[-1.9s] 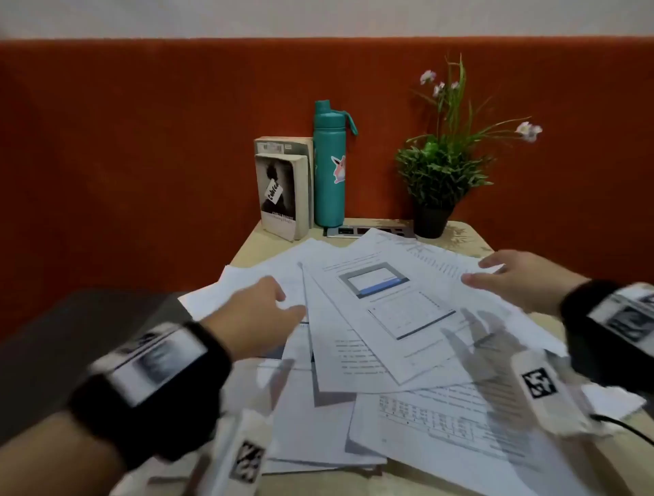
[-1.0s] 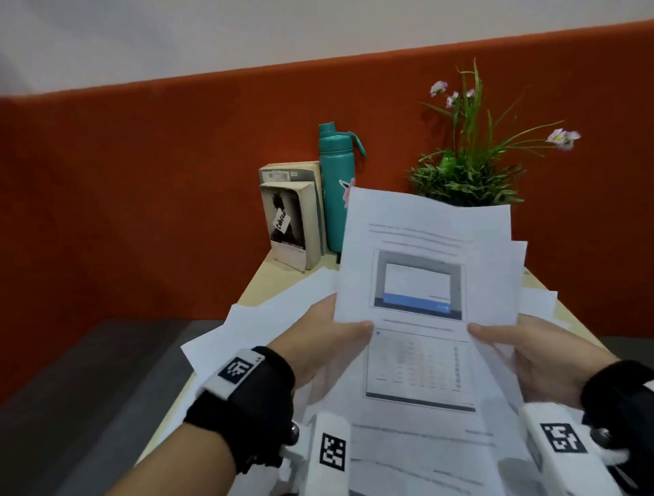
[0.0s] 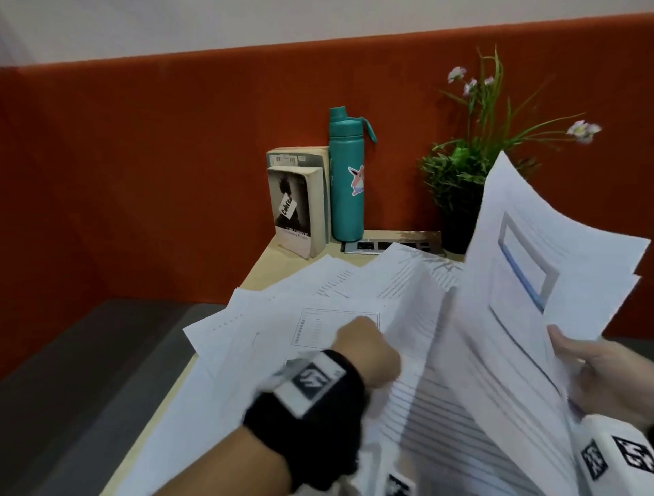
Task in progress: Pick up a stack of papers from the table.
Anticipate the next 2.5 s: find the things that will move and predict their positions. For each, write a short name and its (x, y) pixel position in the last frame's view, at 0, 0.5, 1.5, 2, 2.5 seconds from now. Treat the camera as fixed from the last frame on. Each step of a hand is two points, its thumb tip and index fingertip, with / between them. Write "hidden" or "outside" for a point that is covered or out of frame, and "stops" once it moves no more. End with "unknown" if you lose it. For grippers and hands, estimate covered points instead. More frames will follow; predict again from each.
stack of printed white papers: (531, 322) (471, 353) (356, 332) (343, 308) hidden
left hand: (381, 364)/(371, 354) (285, 363)/(279, 343) (283, 303)/(299, 291) (302, 310)/(322, 272) unknown
right hand: (566, 343)/(527, 327) (524, 344)/(512, 336) (420, 321)/(414, 311) (395, 296)/(410, 289) unknown

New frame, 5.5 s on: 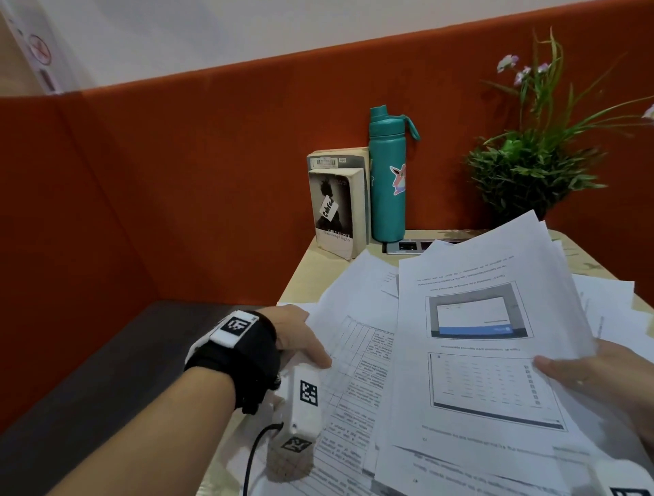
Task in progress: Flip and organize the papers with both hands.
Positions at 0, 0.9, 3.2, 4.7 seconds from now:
stack of printed white papers: hidden hidden (357, 366) (411, 341)

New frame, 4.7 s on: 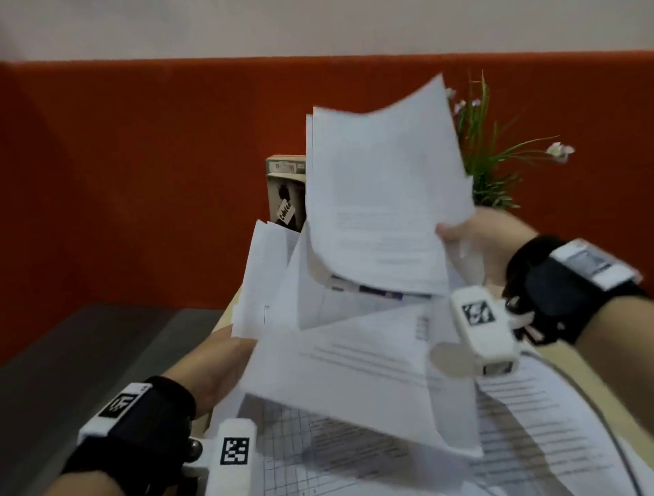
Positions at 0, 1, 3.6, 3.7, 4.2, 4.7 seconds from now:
stack of printed white papers: (358, 337) (331, 300) (439, 340) (440, 339) (368, 287) (368, 302)
left hand: (277, 353)/(290, 337) (269, 327)/(277, 302) (214, 298)/(215, 288) (191, 272)/(194, 263) (265, 294)/(269, 282) (300, 315)/(275, 277)
right hand: (435, 230)/(435, 226) (396, 325)/(395, 319) (471, 338)/(457, 359) (467, 335)/(460, 353) (442, 301)/(430, 293) (419, 303)/(408, 282)

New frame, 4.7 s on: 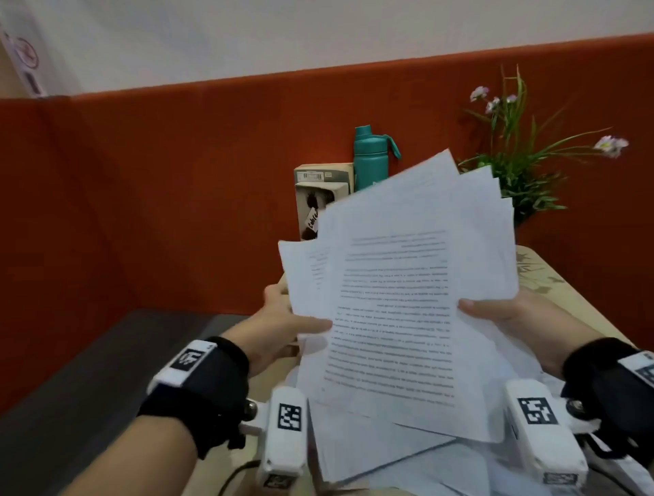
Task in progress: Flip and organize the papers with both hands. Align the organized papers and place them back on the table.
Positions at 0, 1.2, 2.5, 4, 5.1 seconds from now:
stack of printed white papers: (399, 312) (329, 374) (340, 370) (355, 310) (400, 199)
left hand: (329, 324)/(304, 286) (282, 375)/(299, 337) (267, 362)/(284, 345) (304, 335)/(315, 300) (338, 200)/(306, 173)
right hand: (453, 314)/(441, 291) (501, 360)/(501, 353) (471, 343)/(473, 344) (400, 294)/(410, 296) (478, 111)/(513, 110)

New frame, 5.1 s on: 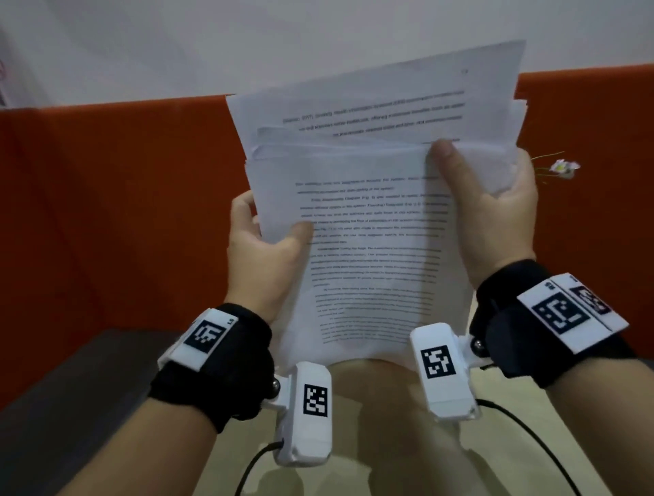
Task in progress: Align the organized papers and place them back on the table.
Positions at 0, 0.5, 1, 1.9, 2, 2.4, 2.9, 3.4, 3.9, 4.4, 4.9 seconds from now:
stack of printed white papers: (373, 220) (372, 239) (378, 255) (376, 258) (379, 255) (381, 217) (377, 289) (377, 280) (386, 251) (389, 262) (385, 255)
left hand: (314, 220)/(282, 194) (310, 216)/(284, 188) (445, 181)/(445, 83) (387, 194)/(382, 142) (371, 180)/(365, 178) (284, 170)/(290, 165) (292, 258)/(289, 251) (294, 263)/(286, 255) (347, 184)/(359, 184) (325, 238)/(318, 230) (319, 243)/(312, 223)
right hand: (441, 141)/(473, 139) (421, 185)/(439, 161) (408, 223)/(404, 201) (407, 213)/(406, 194) (411, 221)/(416, 201) (462, 234)/(470, 221) (465, 243)/(467, 236) (463, 248)/(466, 239) (421, 211)/(435, 192) (444, 245)/(443, 228) (436, 226)/(446, 216)

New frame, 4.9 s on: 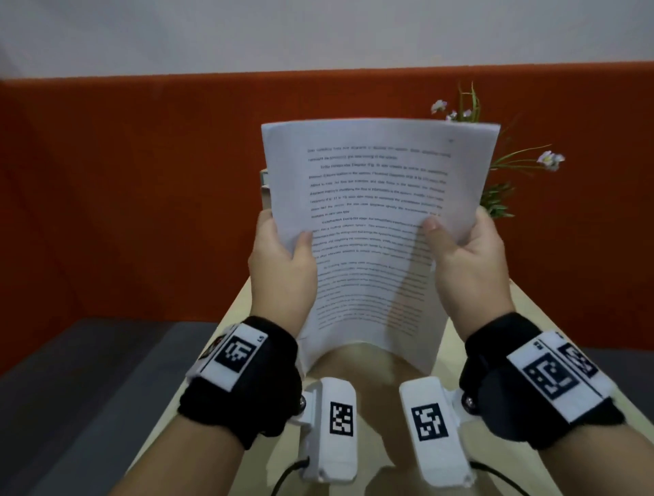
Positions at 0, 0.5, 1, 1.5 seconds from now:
stack of printed white papers: (373, 240) (370, 255) (386, 301) (401, 451)
left hand: (306, 227)/(299, 207) (289, 276)/(295, 258) (298, 318)/(293, 239) (318, 455)/(326, 388)
right hand: (425, 212)/(435, 202) (434, 260)/(427, 250) (462, 314)/(454, 292) (479, 442)/(475, 401)

